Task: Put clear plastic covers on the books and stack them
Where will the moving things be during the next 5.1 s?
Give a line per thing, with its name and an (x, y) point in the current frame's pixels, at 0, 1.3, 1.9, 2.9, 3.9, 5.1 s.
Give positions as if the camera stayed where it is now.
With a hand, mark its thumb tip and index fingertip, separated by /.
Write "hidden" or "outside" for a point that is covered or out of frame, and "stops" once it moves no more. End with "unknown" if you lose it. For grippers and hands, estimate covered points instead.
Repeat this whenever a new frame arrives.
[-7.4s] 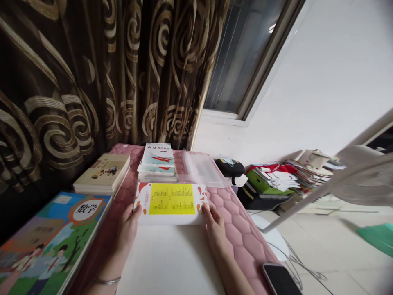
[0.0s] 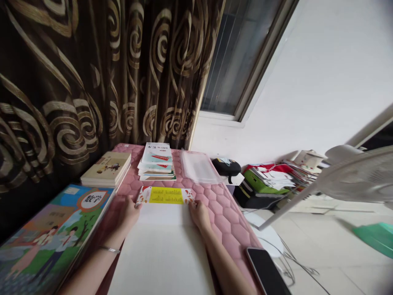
left hand: (139, 203)/(135, 196) (165, 208)/(166, 198) (164, 202)/(168, 193) (172, 198)/(174, 188) (151, 204)/(148, 195) (144, 215)/(141, 208)
right hand: (190, 200)/(190, 202) (168, 215)/(170, 204) (161, 197)/(163, 189) (176, 196)/(182, 188) (176, 196)/(183, 189) (139, 198)/(149, 192)

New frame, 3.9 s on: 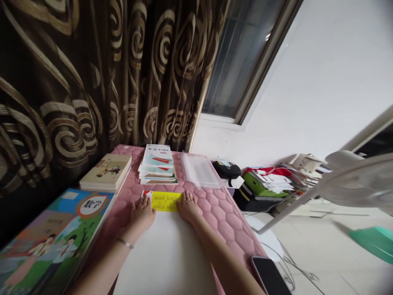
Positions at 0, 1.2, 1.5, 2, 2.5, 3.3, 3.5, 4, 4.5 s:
left hand: (152, 210)/(149, 199) (145, 221)/(141, 214) (145, 221)/(142, 214) (144, 219)/(141, 211) (197, 223)/(194, 214) (197, 224)/(193, 215) (197, 224)/(194, 215) (166, 204)/(165, 194) (163, 204)/(161, 192)
right hand: (178, 201)/(184, 193) (140, 203)/(149, 197) (142, 191)/(148, 192) (189, 213)/(184, 211) (195, 207)/(198, 206) (195, 205)/(199, 205) (193, 194)/(196, 195) (186, 209)/(184, 201) (170, 200)/(174, 192)

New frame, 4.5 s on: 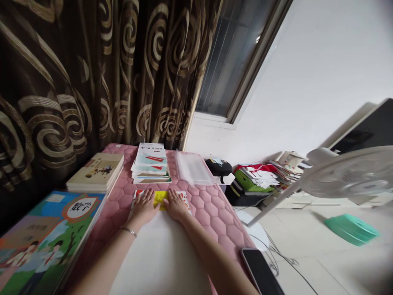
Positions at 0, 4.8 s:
yellow book with orange-patterned borders: (161, 240) (149, 223)
right hand: (164, 199)/(168, 190) (148, 219)/(151, 202)

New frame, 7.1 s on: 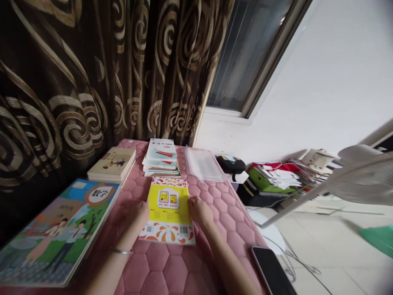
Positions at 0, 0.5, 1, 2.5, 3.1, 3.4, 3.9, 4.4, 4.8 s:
right hand: (191, 199)/(190, 199) (185, 205)/(183, 196) (180, 208)/(180, 195) (176, 186)/(180, 178) (177, 187)/(180, 179) (161, 218)/(162, 203) (179, 223)/(179, 207) (179, 221)/(180, 205) (173, 191)/(172, 182)

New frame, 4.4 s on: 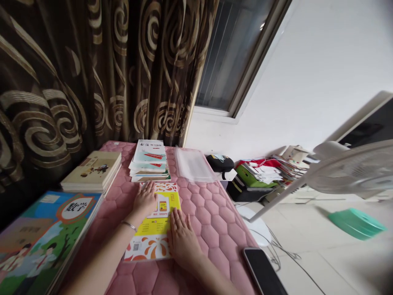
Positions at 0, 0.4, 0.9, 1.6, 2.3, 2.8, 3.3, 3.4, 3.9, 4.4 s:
yellow book with orange-patterned borders: (155, 220) (155, 220) (155, 220) (155, 220) (155, 219) (156, 220) (152, 226) (162, 221) (175, 235) (161, 226)
left hand: (154, 194)/(155, 185) (154, 194)/(156, 184) (165, 215)/(165, 200) (144, 244)/(150, 222) (134, 231)/(129, 220) (143, 223)/(137, 223) (157, 223)/(156, 215) (185, 240)/(183, 224) (157, 219)/(157, 219) (142, 205)/(142, 211)
right hand: (169, 231)/(169, 212) (161, 197)/(161, 186) (166, 191)/(168, 182) (152, 233)/(150, 215) (170, 232)/(168, 215) (154, 225)/(157, 208) unknown

